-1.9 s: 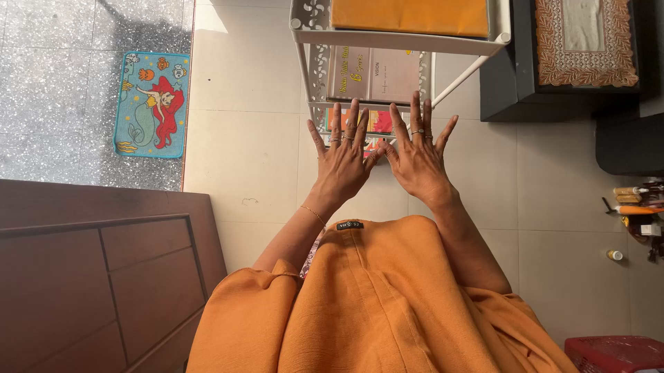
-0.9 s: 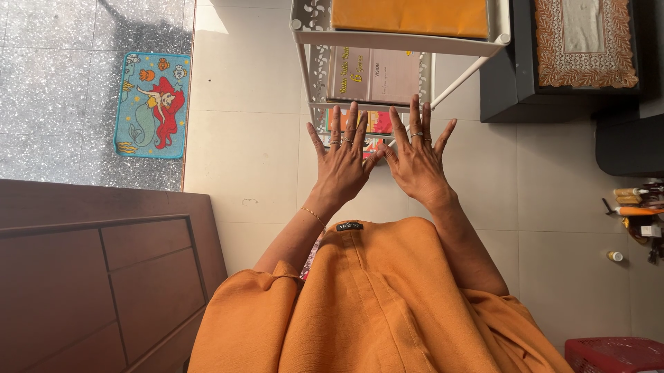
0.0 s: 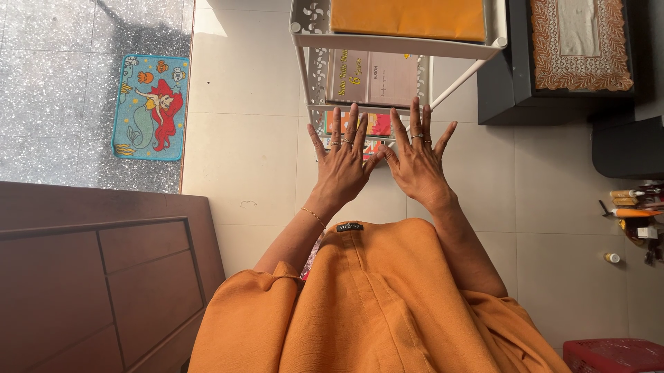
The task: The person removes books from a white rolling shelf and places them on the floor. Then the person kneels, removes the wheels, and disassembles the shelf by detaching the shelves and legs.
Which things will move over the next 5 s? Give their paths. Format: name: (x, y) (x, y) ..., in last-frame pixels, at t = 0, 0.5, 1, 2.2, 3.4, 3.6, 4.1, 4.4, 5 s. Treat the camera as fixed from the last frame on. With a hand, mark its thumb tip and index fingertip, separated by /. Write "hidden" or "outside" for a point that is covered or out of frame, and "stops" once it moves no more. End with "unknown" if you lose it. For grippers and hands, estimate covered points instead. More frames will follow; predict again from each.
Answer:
white tiered rolling shelf: (382, 73) (382, 73) (379, 76) (364, 106) (356, 123) (353, 128) stops
stack of notebooks with plain orange cover: (407, 16) (407, 16) (407, 16) (407, 16) (407, 16) (407, 16) (407, 16) (387, 63) (374, 56)
left hand: (384, 153)/(363, 113) (346, 121)/(318, 87) (297, 88)/(307, 90) (279, 135)/(290, 135) (276, 148)/(286, 144) (250, 131)/(230, 111) (322, 74)/(289, 28) (317, 60)/(281, 24) (314, 66)/(298, 18)
right hand: (381, 147)/(393, 110) (423, 126)/(440, 116) (445, 102)/(437, 106) (437, 143)/(425, 147) (437, 161)/(434, 155) (506, 134)/(504, 132) (439, 70)/(476, 43) (442, 65)/(469, 32) (452, 53)/(460, 25)

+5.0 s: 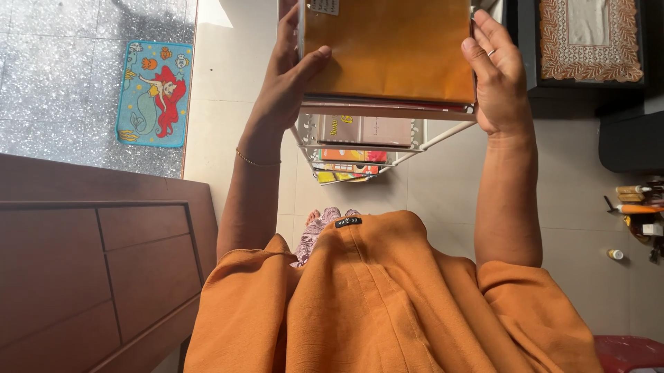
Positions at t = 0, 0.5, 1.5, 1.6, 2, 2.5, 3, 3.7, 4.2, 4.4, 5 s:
stack of notebooks with plain orange cover: (388, 44) (393, 48) (439, 152) (433, 151) (433, 176) (417, 208) (405, 230) (440, 213) (453, 202) (446, 196) (447, 197)
left hand: (327, 54)/(311, 4) (297, 45)/(290, 2) (376, 152)/(379, 138) (358, 142)/(366, 123) (366, 167)/(368, 141) (361, 186)/(366, 175) (364, 221)/(368, 203) (401, 213)/(404, 192) (426, 211)/(423, 196) (405, 184)/(395, 178) (314, 150)/(313, 161)
right hand: (469, 40)/(479, 11) (464, 39)/(459, 16) (459, 181)/(450, 168) (452, 178)/(442, 164) (439, 199)/(434, 187) (419, 229)/(424, 213) (406, 248)/(412, 240) (439, 230)/(441, 224) (458, 216)/(471, 215) (445, 196)/(449, 193) (360, 165)/(358, 167)

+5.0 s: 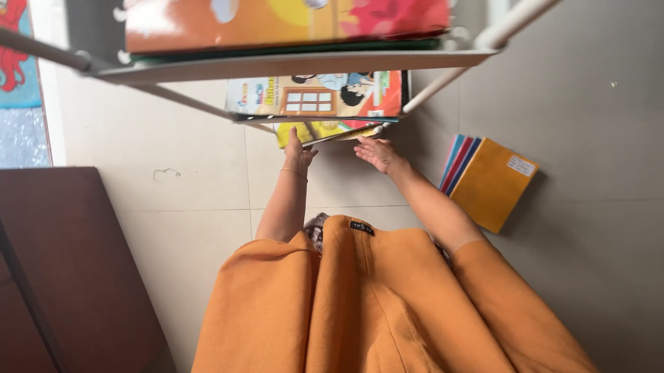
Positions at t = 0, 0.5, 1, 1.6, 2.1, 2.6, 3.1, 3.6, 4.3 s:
stack of textbooks with red and yellow cover: (324, 132) (325, 137) (318, 154) (351, 175) (446, 191) (495, 187) (506, 191) stops
stack of textbooks with cartoon teacher cover: (316, 93) (316, 93) (316, 93) (316, 93) (316, 93) (316, 93) (316, 93) (315, 61) (311, 61)
left hand: (291, 121)/(294, 134) (294, 136)/(298, 137) (273, 160)/(294, 148) (325, 213)/(330, 200) (390, 209)/(399, 202) (433, 181)/(446, 169) (349, 125)/(349, 89) (342, 88)/(341, 68) (341, 75)/(338, 63)
right hand: (359, 137)/(357, 139) (353, 129)/(349, 130) (359, 129)/(351, 127) (377, 167)/(380, 153) (474, 201)/(481, 186) (485, 182)/(502, 169) (425, 105)/(417, 111) (377, 118)/(368, 103) (387, 88)/(373, 80)

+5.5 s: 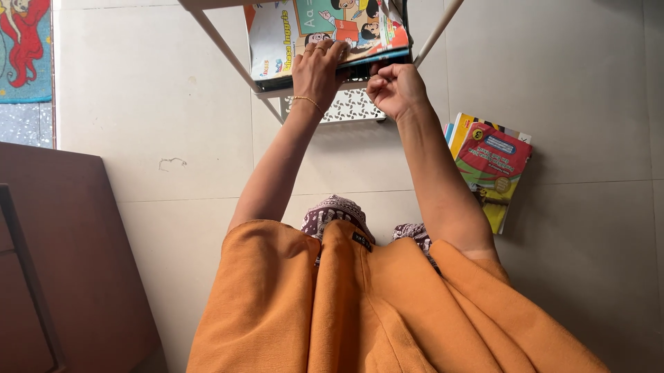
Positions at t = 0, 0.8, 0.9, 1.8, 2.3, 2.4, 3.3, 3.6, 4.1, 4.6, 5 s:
stack of textbooks with cartoon teacher cover: (328, 37) (331, 38) (332, 40) (334, 39) (331, 37) (332, 36) (328, 34) (338, 36) (365, 38) (367, 92) (364, 109)
left hand: (346, 70)/(341, 45) (341, 64)/(346, 41) (341, 63)/(346, 40) (344, 62)/(348, 40) (344, 65)/(349, 39) (345, 65)/(349, 38) (341, 55)/(342, 28) (354, 68)/(359, 41) (309, 37)/(292, 9) (321, 48)/(308, 41) (310, 91)/(320, 83)
right hand: (381, 72)/(380, 64) (382, 68)/(379, 72) (382, 67)/(382, 72) (367, 52)/(389, 32) (370, 47)/(382, 39) (367, 56)/(378, 42) (376, 33)/(366, 39) (364, 43)/(358, 47) (398, 15)/(407, 2) (430, 18)/(423, 13) (406, 25)/(396, 25)

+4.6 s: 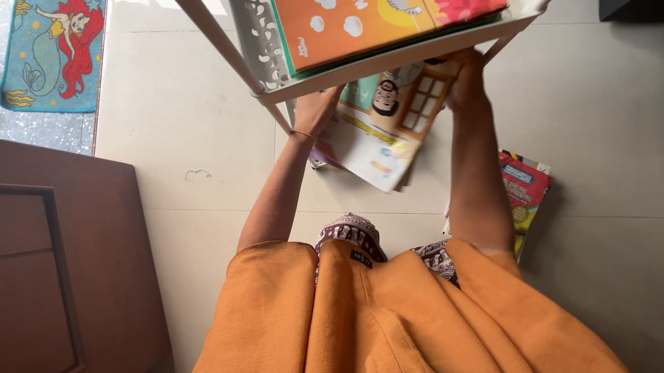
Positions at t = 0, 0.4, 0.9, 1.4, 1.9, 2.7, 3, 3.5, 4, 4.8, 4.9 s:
stack of textbooks with cartoon teacher cover: (386, 114) (383, 130) (420, 150) (494, 191) (504, 206) (496, 256) stops
stack of books with orange-pink cat cover: (384, 23) (384, 23) (384, 23) (384, 23) (384, 23) (384, 23) (333, 31) (353, 6) outside (468, 169) (491, 185)
left hand: (344, 74)/(333, 67) (333, 112)/(343, 105) (383, 180)/(383, 151) (459, 173)/(461, 167) (494, 179)/(487, 163) (313, 62)/(292, 26) (296, 44)/(270, 12) (292, 15)/outside outside (379, 158)/(379, 134) (410, 163)/(409, 144)
right hand: (448, 47)/(441, 43) (425, 54)/(416, 53) (453, 161)/(450, 133) (523, 187)/(526, 177) (551, 192)/(574, 192) (388, 10)/outside (386, 8)/outside outside/(418, 5) outside (520, 192)/(516, 161) (536, 210)/(529, 186)

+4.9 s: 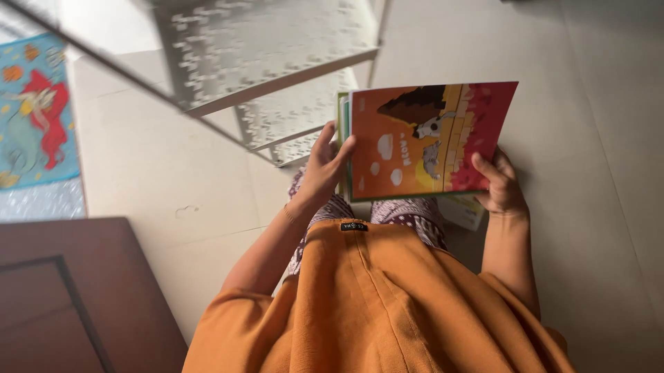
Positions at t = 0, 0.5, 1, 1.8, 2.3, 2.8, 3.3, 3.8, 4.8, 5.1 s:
stack of books with orange-pink cat cover: (425, 142) (491, 167) (359, 163) (359, 163) (359, 163) (359, 163) (359, 163) (359, 163) hidden hidden
stack of taupe books with gold lettering: hidden hidden hidden outside outside (230, 52) (222, 57) (155, 70) (429, 258) (471, 258)
left hand: (352, 139)/(350, 122) (437, 148)/(434, 138) (457, 137)/(455, 108) outside (186, 55)/(149, 41) (236, 72)/(215, 68) (232, 64)/(224, 69) (230, 101)/(206, 85) (336, 210)/(343, 194) (397, 230)/(386, 217)
right hand: (475, 157)/(468, 137) (522, 189)/(512, 178) (521, 182)/(558, 181) outside (285, 37)/(307, 5) (311, 48)/(333, 48) (305, 42)/(329, 32) (312, 59)/(313, 61) (444, 233)/(430, 215) (460, 255)/(440, 236)

